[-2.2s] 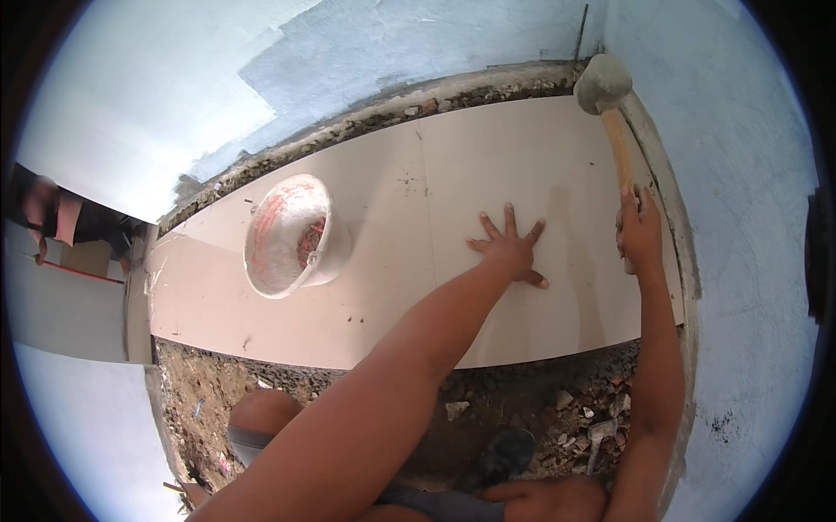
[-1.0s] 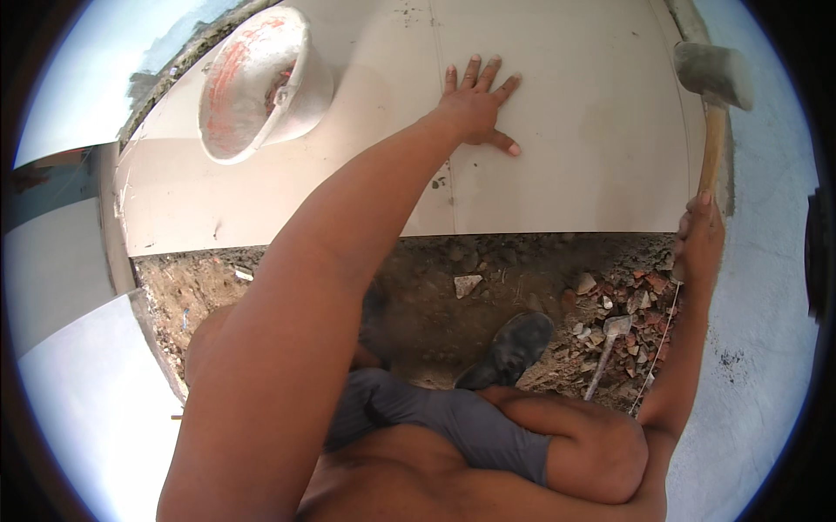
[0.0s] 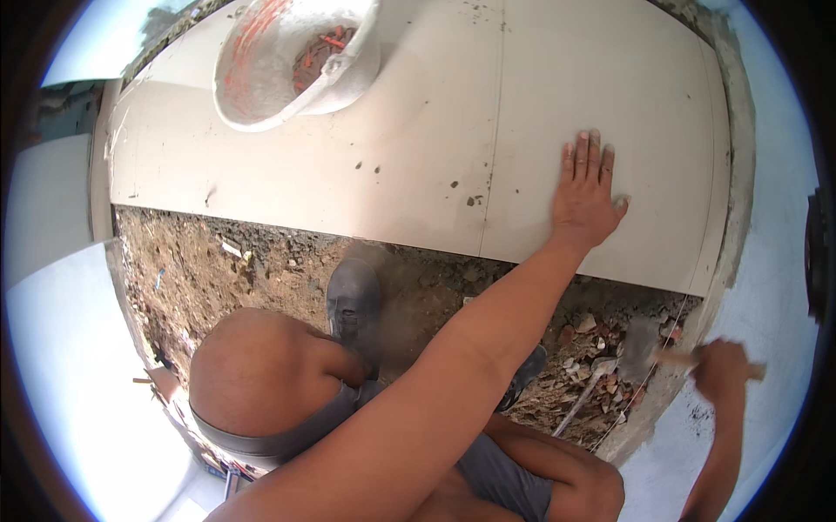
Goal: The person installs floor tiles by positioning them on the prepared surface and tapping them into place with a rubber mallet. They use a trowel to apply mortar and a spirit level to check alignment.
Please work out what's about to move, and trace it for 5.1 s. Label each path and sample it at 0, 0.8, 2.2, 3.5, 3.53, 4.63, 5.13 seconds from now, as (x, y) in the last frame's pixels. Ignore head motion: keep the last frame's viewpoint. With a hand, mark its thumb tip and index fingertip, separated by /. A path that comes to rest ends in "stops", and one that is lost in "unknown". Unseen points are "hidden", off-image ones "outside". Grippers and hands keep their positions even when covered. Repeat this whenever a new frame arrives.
rubber mallet with wooden handle: (673, 358) (682, 244) (676, 140) (672, 151) (673, 156) (687, 201) (706, 251)
red and grey spirit level: hidden hidden (24, 296) (69, 343) (66, 336) (609, 65) (625, 93)
left hand: (628, 194)/(608, 143) (565, 172)/(550, 98) (499, 178)/(458, 149) (52, 337)/(55, 330) (52, 332)/(55, 323) (587, 69)/(563, 54) (588, 84)/(588, 73)
right hand: (689, 387)/(693, 381) (686, 301)/(685, 294) (662, 179)/(663, 182) (661, 205)/(659, 216) (659, 206)/(657, 218) (660, 240)/(648, 250) (672, 283)/(657, 294)

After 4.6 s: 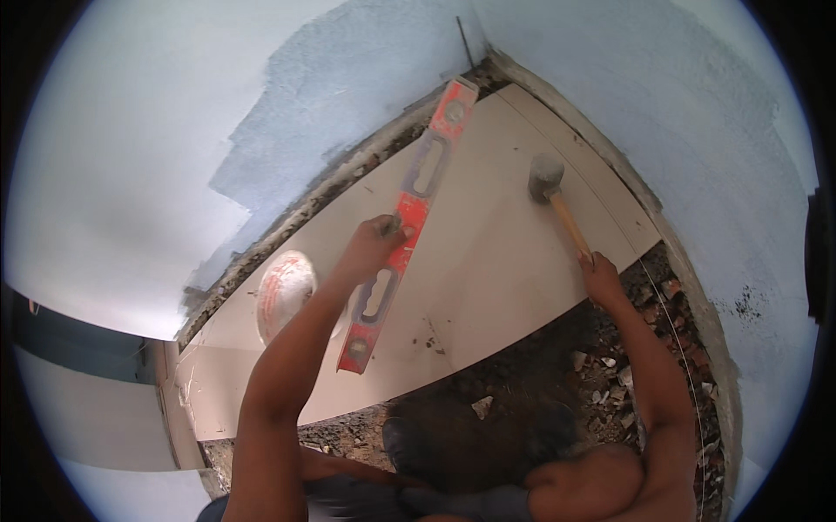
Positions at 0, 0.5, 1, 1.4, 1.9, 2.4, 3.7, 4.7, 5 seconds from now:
rubber mallet with wooden handle: (563, 213) (602, 224) (607, 227) (606, 225) (605, 224) (604, 225) (526, 244) stops
red and grey spirit level: (408, 224) (461, 209) (457, 208) (452, 208) (450, 208) (450, 208) (431, 219) stops
left hand: (409, 233)/(403, 232) (453, 219)/(449, 213) (434, 232)/(418, 219) (438, 232)/(415, 224) (438, 232)/(415, 223) (438, 232)/(415, 209) (294, 438)/(296, 408) outside outside
right hand: (580, 254)/(589, 267) (615, 267)/(621, 284) (620, 273)/(626, 284) (620, 274)/(626, 289) (619, 272)/(625, 287) (619, 274)/(630, 279) (607, 417)/(618, 384) outside/(548, 481) (350, 490)/(409, 450)

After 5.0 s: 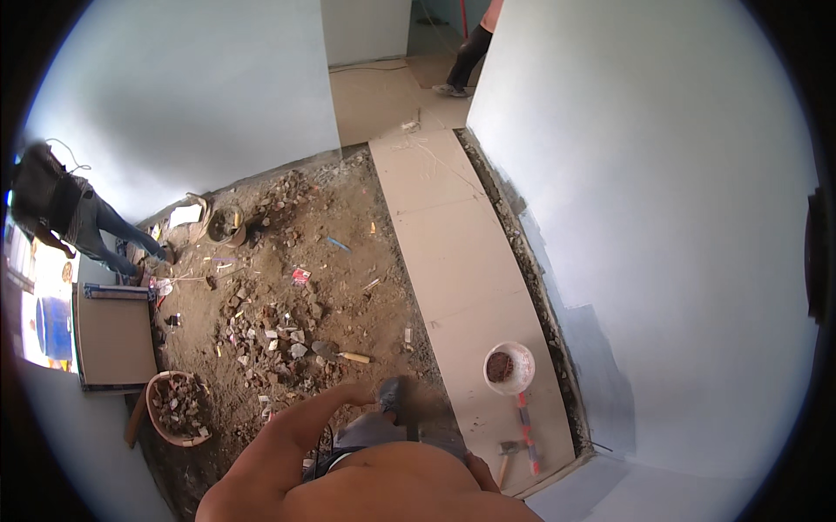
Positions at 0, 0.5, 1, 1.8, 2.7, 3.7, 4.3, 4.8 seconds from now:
left hand: (379, 406)/(366, 405) (322, 385)/(316, 395) (319, 347)/(314, 358) (325, 199)/(320, 213) (419, 77)/(408, 85) (486, 29)/(481, 37) outside (547, 29)/(544, 30)
right hand: (460, 456)/(463, 458) (477, 399)/(473, 412) (445, 327)/(449, 339) (466, 137)/(474, 144) (445, 70)/(453, 75) (493, 7)/(493, 10) (528, 67)/(527, 66) (565, 73)/(562, 75)

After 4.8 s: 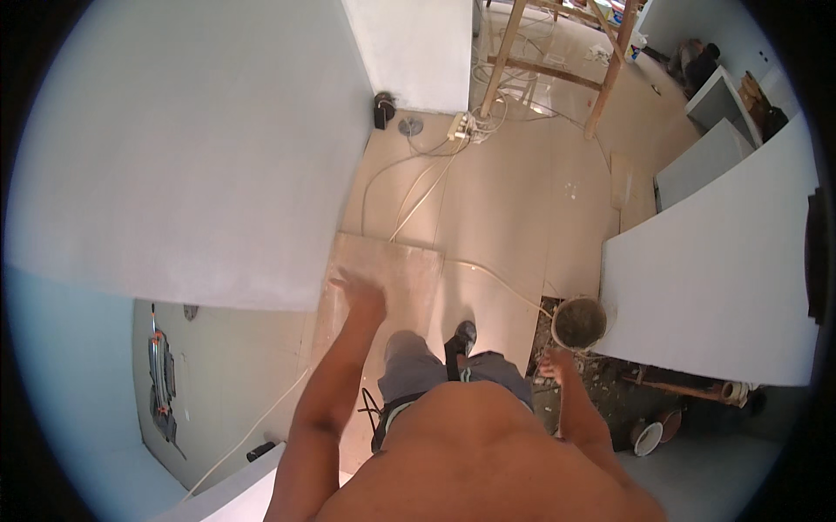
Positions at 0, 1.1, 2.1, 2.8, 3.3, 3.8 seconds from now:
black smartphone: (380, 117) (380, 117) (380, 117) (384, 124) (393, 132) (407, 144)
left hand: (403, 297)/(384, 281) (441, 178)/(430, 194) (395, 135)/(403, 145) (382, 118)/(390, 128) (386, 121)/(395, 130) (406, 138)/(410, 146)
right hand: (547, 350)/(545, 357) (511, 173)/(512, 181) (403, 111)/(404, 109) (386, 118)/(392, 117) (400, 120)/(405, 122) (388, 104)/(391, 92)

